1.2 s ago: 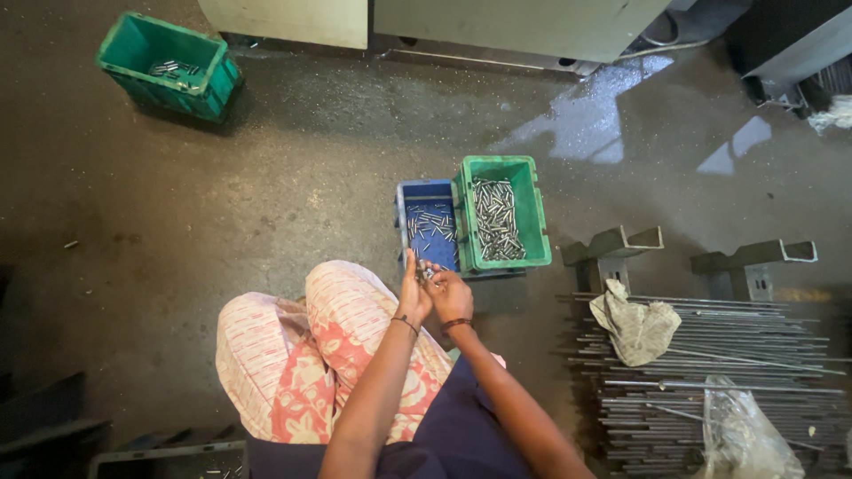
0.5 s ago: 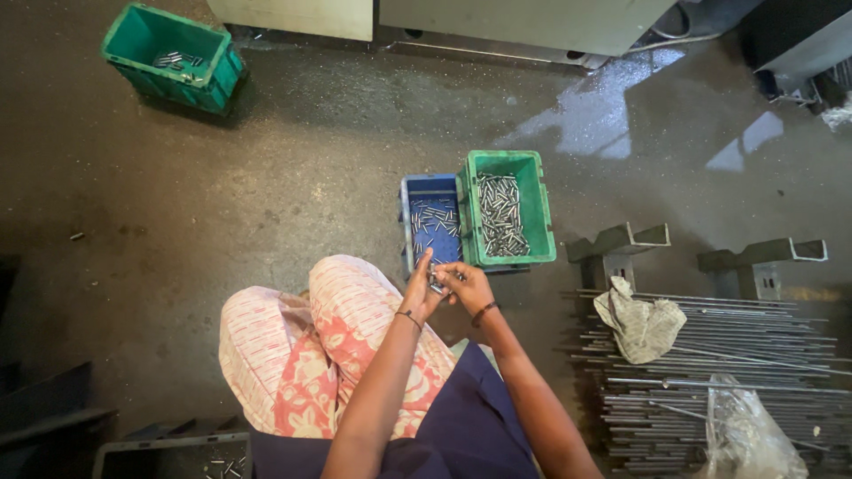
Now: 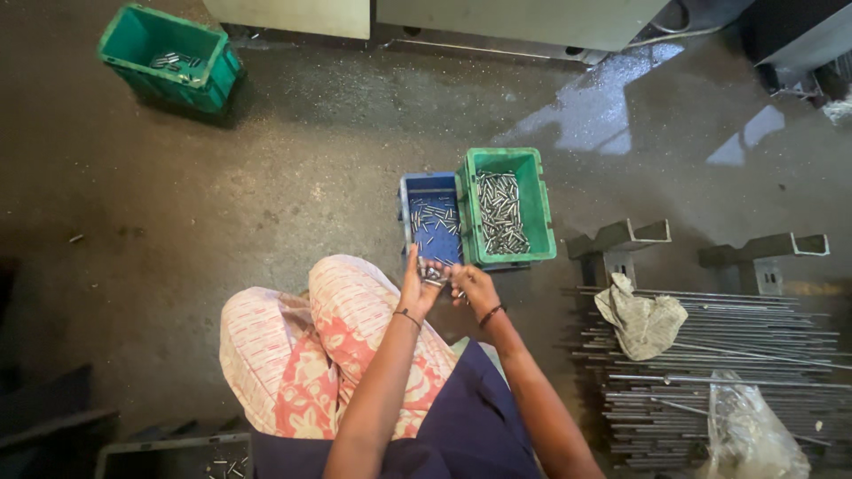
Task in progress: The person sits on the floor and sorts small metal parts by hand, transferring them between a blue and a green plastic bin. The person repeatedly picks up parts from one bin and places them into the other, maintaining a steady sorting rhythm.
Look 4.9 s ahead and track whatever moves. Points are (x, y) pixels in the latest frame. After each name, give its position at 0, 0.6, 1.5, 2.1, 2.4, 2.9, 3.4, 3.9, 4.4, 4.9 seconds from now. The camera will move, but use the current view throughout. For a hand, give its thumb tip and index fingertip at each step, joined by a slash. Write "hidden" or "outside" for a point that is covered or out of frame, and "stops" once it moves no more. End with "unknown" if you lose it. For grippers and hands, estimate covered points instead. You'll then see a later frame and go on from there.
small metal pin: hidden hidden hidden hidden hidden hidden (442, 276) (459, 271) (464, 277) (454, 273)
right hand: (455, 268)/(452, 276) (444, 277)/(439, 276) (447, 261)/(441, 260) (431, 275)/(436, 267) (439, 270)/(434, 262) (437, 268)/(435, 263) (445, 274)/(443, 271) (465, 269)/(460, 269) (469, 265)/(461, 268) (434, 270)/(442, 264)

